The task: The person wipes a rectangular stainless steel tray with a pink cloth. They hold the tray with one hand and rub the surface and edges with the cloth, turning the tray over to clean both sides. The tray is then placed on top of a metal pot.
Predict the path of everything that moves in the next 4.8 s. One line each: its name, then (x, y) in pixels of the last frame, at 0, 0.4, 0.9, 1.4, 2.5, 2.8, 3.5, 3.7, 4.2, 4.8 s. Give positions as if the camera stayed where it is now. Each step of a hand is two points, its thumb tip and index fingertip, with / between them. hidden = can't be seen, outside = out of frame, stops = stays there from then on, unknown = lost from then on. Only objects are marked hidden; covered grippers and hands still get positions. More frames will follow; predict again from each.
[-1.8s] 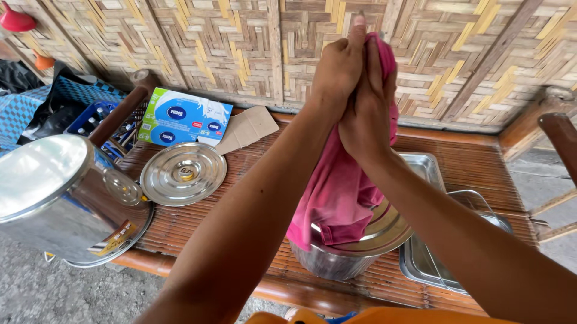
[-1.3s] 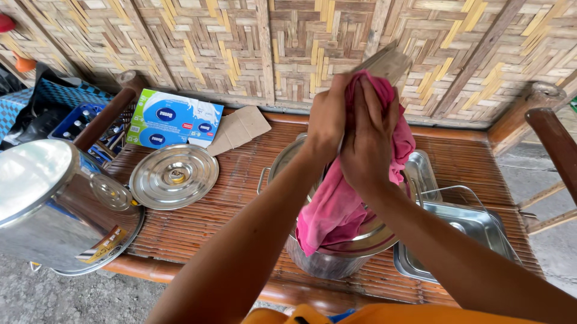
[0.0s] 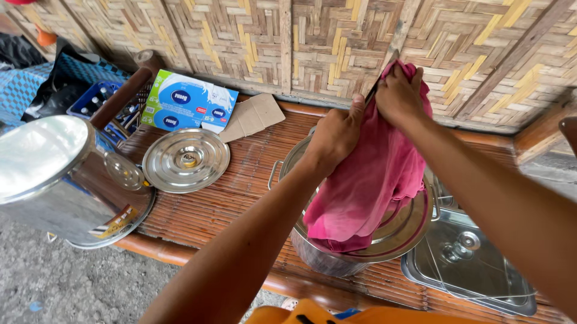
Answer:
rectangular stainless steel tray: (371, 92) (376, 93) (384, 85) (386, 83) (389, 69) (388, 83) (389, 91) (397, 95) (382, 115) (359, 149)
pink cloth: (370, 171) (370, 173) (361, 185) (368, 184) (370, 178) (366, 187) (387, 148) (385, 157) (387, 161) (389, 164)
left hand: (359, 95)/(350, 131) (364, 101)/(356, 128) (361, 91)/(357, 109) (381, 83)/(366, 107) (378, 78)/(367, 105) (374, 74)/(365, 100) (367, 106)/(363, 124) (384, 96)/(378, 117) (387, 37)/(378, 85) (374, 58)/(381, 103)
right hand: (379, 90)/(377, 87) (380, 99)/(381, 97) (361, 118)/(370, 98) (385, 102)/(394, 93) (375, 92)/(376, 78) (367, 114)/(364, 86) (446, 40)/(465, 9) (431, 59)/(446, 33) (408, 55)/(397, 79) (405, 52)/(392, 75)

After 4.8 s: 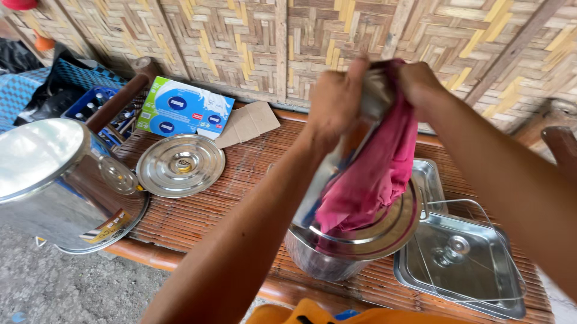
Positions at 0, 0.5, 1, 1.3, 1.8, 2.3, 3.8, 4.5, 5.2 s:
rectangular stainless steel tray: (347, 144) (325, 141) (317, 144) (329, 137) (354, 155) (338, 154) (329, 143) (331, 140) (330, 134)
pink cloth: (377, 162) (360, 159) (357, 162) (365, 156) (385, 168) (373, 179) (373, 151) (370, 162) (380, 187)
left hand: (361, 59)/(367, 102) (342, 42)/(349, 68) (339, 41)/(346, 78) (337, 50)/(342, 92) (389, 92)/(383, 98) (392, 28)/(394, 62) (306, 108)/(309, 130) (322, 100)/(330, 119) (292, 111)/(300, 129)
right hand: (391, 57)/(380, 78) (363, 60)/(357, 82) (347, 68)/(351, 88) (381, 57)/(375, 72) (410, 63)/(401, 73) (376, 80)/(383, 53) (370, 74)/(371, 81) (381, 76)/(391, 72) (364, 136)/(373, 133)

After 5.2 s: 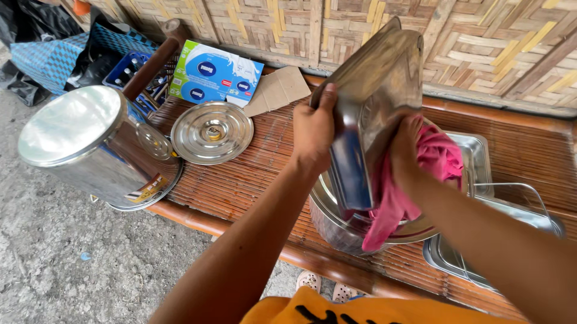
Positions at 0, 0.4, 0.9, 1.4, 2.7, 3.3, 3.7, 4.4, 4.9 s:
rectangular stainless steel tray: (374, 112) (356, 91) (402, 42) (351, 113) (396, 144) (400, 137) (408, 133) (396, 148) (408, 151)
pink cloth: (424, 171) (368, 166) (377, 172) (381, 156) (427, 155) (423, 170) (434, 183) (438, 155) (444, 165)
left hand: (332, 85)/(339, 106) (342, 63)/(352, 78) (341, 50)/(367, 78) (357, 64)/(364, 86) (453, 41)/(425, 72) (446, 51)/(434, 46) (447, 30)/(423, 81) (440, 29)/(430, 66) (451, 41)/(439, 58)
right hand: (411, 113)/(421, 109) (369, 50)/(386, 21) (370, 77)/(366, 67) (384, 70)/(388, 64) (438, 57)/(444, 37) (446, 93)/(443, 83) (414, 154)/(414, 133) (418, 110)/(425, 83) (434, 56)/(445, 30)

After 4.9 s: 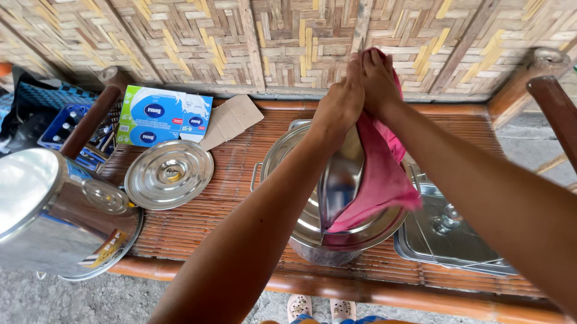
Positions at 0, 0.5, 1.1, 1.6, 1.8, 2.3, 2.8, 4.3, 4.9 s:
rectangular stainless steel tray: (344, 162) (352, 155) (338, 119) (338, 149) (342, 130) (364, 113) (337, 140) (395, 67) (396, 89)
pink cloth: (379, 167) (376, 172) (372, 170) (376, 179) (358, 180) (380, 154) (369, 164) (350, 174) (355, 207)
left hand: (351, 64)/(350, 77) (375, 74)/(365, 63) (342, 62)/(347, 80) (333, 69)/(330, 94) (341, 56)/(334, 84) (337, 114)/(335, 126) (371, 5)/(370, 46) (367, 78)/(351, 106) (376, 101)/(361, 124)
right hand: (346, 75)/(350, 53) (356, 76)/(363, 61) (334, 149)/(340, 125) (367, 139)/(350, 139) (375, 93)/(364, 104) (410, 36)/(408, 28) (372, 67)/(374, 41) (359, 102)/(375, 72) (346, 143)/(372, 101)

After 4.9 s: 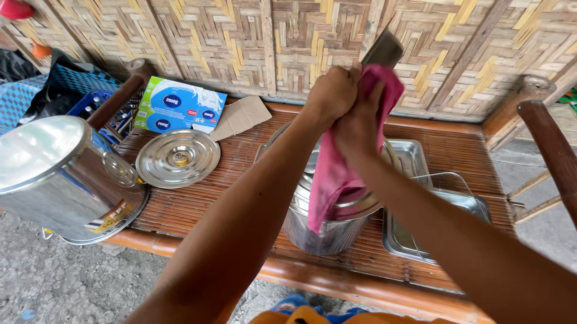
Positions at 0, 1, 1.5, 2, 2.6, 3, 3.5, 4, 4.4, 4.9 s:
rectangular stainless steel tray: (379, 59) (325, 137) (338, 145) (331, 140) (329, 127) (340, 129) (332, 75) (332, 109) (312, 126) (305, 148)
pink cloth: (341, 157) (362, 146) (372, 157) (363, 156) (369, 152) (370, 169) (336, 175) (347, 186) (346, 196) (385, 135)
left hand: (362, 64)/(351, 90) (341, 38)/(347, 71) (346, 97)/(346, 116) (335, 93)/(337, 99) (328, 89)/(333, 82) (332, 92)/(334, 86) (358, 77)/(355, 73) (300, 123)/(263, 103) (261, 154)/(260, 142) (260, 158)/(265, 147)
right hand: (338, 102)/(361, 68) (343, 92)/(355, 71) (370, 73)/(369, 65) (350, 75)/(354, 68) (346, 109)/(350, 96) (368, 120)/(350, 123) (368, 98)/(348, 102) (378, 135)/(376, 140) (384, 137)/(385, 139) (386, 59)/(387, 59)

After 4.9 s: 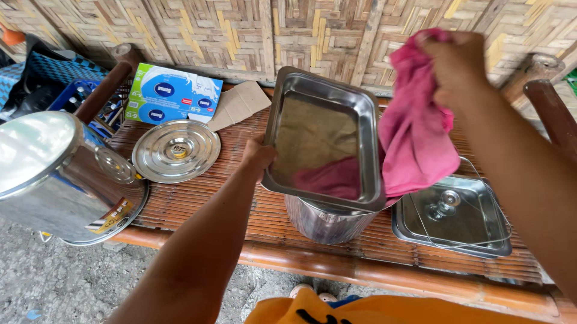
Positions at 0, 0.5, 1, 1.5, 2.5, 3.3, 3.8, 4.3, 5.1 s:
rectangular stainless steel tray: (323, 140) (334, 144) (337, 143) (341, 140) (350, 140) (349, 139) (347, 139) (345, 139) (351, 138)
pink cloth: (417, 126) (380, 144) (382, 124) (375, 128) (366, 128) (365, 120) (370, 120) (375, 124) (379, 128)
left hand: (275, 152)/(279, 140) (285, 157)/(278, 139) (290, 156)/(280, 129) (291, 157)/(282, 125) (298, 144)/(288, 118) (299, 142)/(289, 117) (298, 141)/(287, 114) (298, 139)/(286, 114) (301, 143)/(290, 119)
right hand: (422, 41)/(422, 41) (322, 165)/(326, 163) (329, 150)/(330, 132) (343, 172)/(337, 161) (316, 173)/(307, 166) (316, 160)/(304, 150) (316, 131)/(308, 119) (339, 118)/(347, 106) (333, 137)/(339, 122)

